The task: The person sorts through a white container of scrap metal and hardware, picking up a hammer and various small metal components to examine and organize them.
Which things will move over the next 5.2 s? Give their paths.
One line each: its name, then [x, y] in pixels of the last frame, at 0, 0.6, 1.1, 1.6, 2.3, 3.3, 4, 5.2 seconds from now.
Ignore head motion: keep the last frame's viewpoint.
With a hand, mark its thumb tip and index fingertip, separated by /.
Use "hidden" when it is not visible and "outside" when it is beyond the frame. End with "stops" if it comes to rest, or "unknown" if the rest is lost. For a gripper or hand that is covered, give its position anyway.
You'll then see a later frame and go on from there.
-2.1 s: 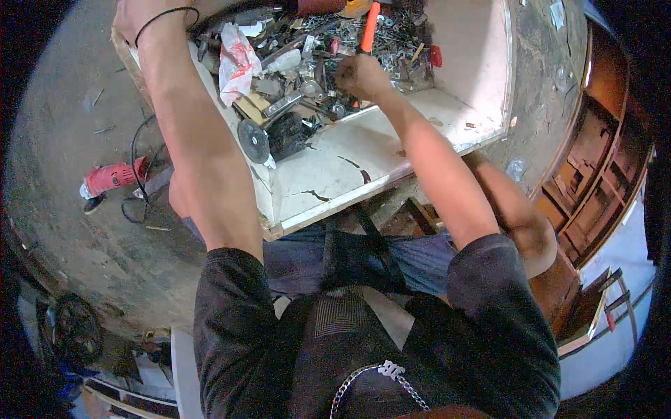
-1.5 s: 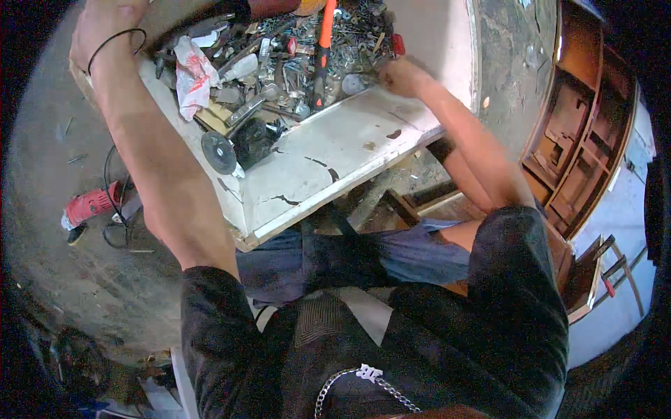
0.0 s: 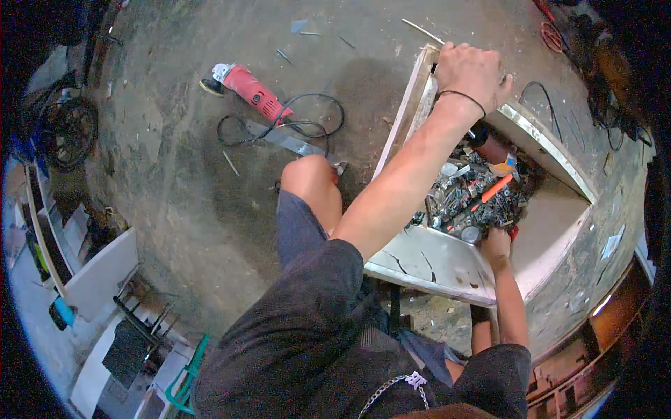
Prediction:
orange-handled hammer: [486, 196] [486, 196] [486, 196] [486, 196] [486, 196] [494, 248] [478, 235] [477, 219]
small metal piece: hidden [501, 229] [525, 204] [510, 186] hidden hidden hidden hidden
left hand: [510, 82]/[493, 70] [513, 79]/[493, 62] [507, 73]/[487, 61] [511, 82]/[496, 66] [504, 72]/[486, 50] [496, 64]/[477, 40] [496, 63]/[474, 36] [509, 76]/[489, 58]
right hand: [483, 240]/[489, 233] [501, 232]/[501, 229] [521, 207]/[528, 186] [507, 195]/[517, 178] [486, 209]/[492, 207] [490, 255]/[495, 246] [474, 260]/[475, 249] [478, 243]/[477, 230]

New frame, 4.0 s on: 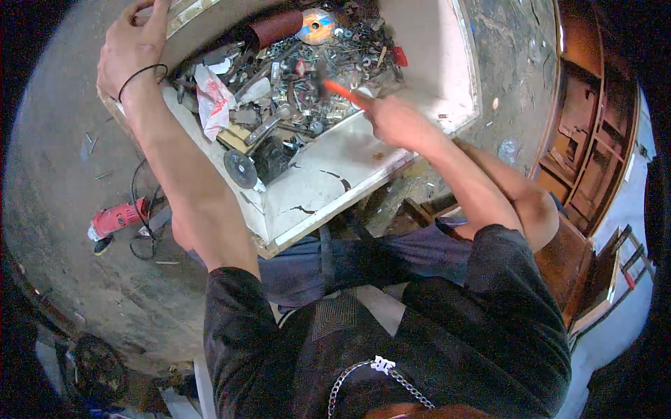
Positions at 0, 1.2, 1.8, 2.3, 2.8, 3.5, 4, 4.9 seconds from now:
orange-handled hammer: [358, 100] [337, 90] [353, 93] [379, 112] [378, 81] [375, 76] [409, 53] [366, 79]
right hand: [381, 121]/[373, 111] [363, 107]/[353, 96] [379, 115]/[372, 104] [399, 125]/[396, 116] [400, 103]/[379, 79] [393, 98]/[382, 86] [418, 77]/[415, 74] [391, 103]/[391, 99]

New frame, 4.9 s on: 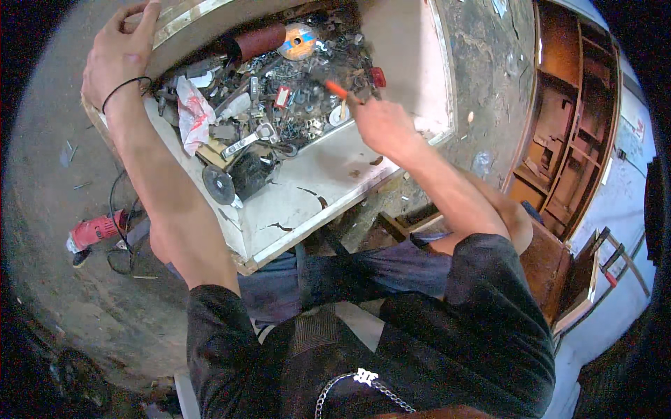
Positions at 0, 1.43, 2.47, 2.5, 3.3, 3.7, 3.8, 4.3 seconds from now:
orange-handled hammer: [346, 96] [332, 125] [353, 82] [355, 86] [376, 61] [362, 104] [375, 78] [351, 113]
right hand: [369, 120]/[369, 117] [357, 142]/[354, 137] [370, 102]/[368, 96] [370, 105]/[369, 100] [388, 82]/[388, 82] [388, 120]/[383, 109] [396, 100]/[392, 86] [373, 128]/[367, 116]

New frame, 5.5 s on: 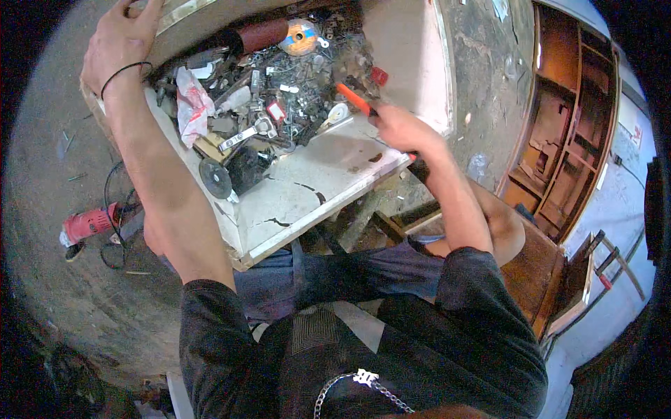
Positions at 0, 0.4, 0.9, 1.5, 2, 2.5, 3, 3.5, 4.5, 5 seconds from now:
orange-handled hammer: [365, 107] [379, 94] [378, 90] [387, 80] [350, 71] [334, 108] [355, 38] [353, 104] [357, 54] [285, 121]
orange and blue spool: [300, 37] [300, 37] [300, 37] [300, 37] [300, 37] [300, 37] [300, 37] [317, 52] [328, 86] [328, 86]
maroon sandpaper roll: [262, 36] [262, 36] [262, 36] [262, 36] [262, 36] [262, 36] [262, 36] [268, 38] [259, 96] [260, 148]
white and red plastic bag: [193, 106] [193, 106] [193, 106] [193, 106] [193, 106] [193, 106] [193, 106] [207, 118] [204, 123] [218, 141]
red plastic block: [379, 75] [366, 89] [332, 93] [268, 146] stops
right hand: [377, 121]/[376, 112] [384, 114]/[388, 111] [380, 115]/[382, 102] [384, 109]/[384, 99] [369, 102]/[367, 77] [350, 133]/[342, 110] [365, 67]/[361, 51] [378, 128]/[363, 105] [369, 81]/[368, 69] [326, 143]/[301, 112]

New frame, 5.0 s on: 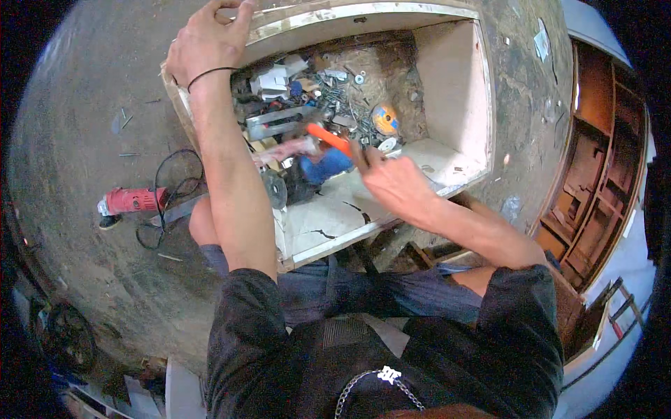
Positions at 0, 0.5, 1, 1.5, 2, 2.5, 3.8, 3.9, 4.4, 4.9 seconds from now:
orange-handled hammer: [344, 145] [364, 72] [384, 134] [340, 92] [389, 132] [358, 116] [391, 115] [356, 114] [402, 123] [341, 135]
maroon sandpaper roll: [327, 164] [351, 162] stops
white and red plastic bag: [285, 151] [291, 169] [291, 169] [291, 169] [291, 169] [291, 169] [291, 169] [291, 169] [291, 169] [306, 117]
right hand: [377, 169]/[359, 138] [387, 103]/[374, 78] [410, 162]/[403, 140] [361, 112]/[358, 93] [408, 149]/[395, 123] [375, 130]/[371, 115] [399, 132]/[401, 118] [370, 132]/[371, 116] [410, 136]/[414, 125] [357, 143]/[359, 130]

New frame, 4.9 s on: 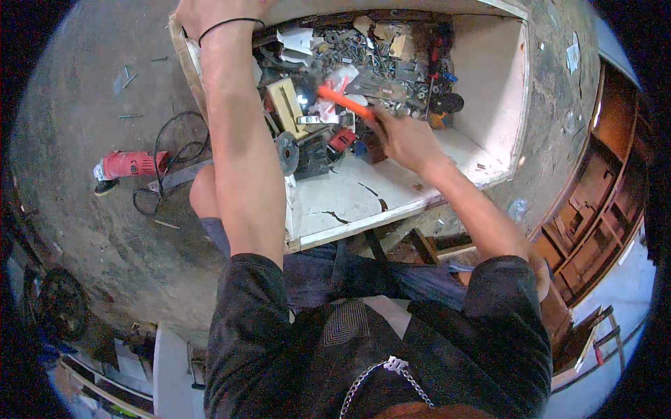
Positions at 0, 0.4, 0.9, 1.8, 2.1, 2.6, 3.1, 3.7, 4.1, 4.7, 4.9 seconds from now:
orange-handled hammer: [363, 111] [441, 82] [389, 83] [410, 100] [405, 85] [428, 75] [445, 83] stops
white and red plastic bag: [335, 88] [411, 66] [416, 70] [416, 70] [416, 70] [416, 70] [416, 70] [416, 70] [416, 70] hidden hidden
right hand: [379, 122]/[382, 108] [445, 96]/[451, 86] [403, 96]/[410, 89] [421, 114]/[428, 107] [414, 97]/[421, 94] [435, 89]/[442, 85] [450, 94]/[455, 91] [446, 89]/[453, 87] [448, 93]/[453, 92] [389, 63]/[394, 55] [388, 64]/[395, 58]

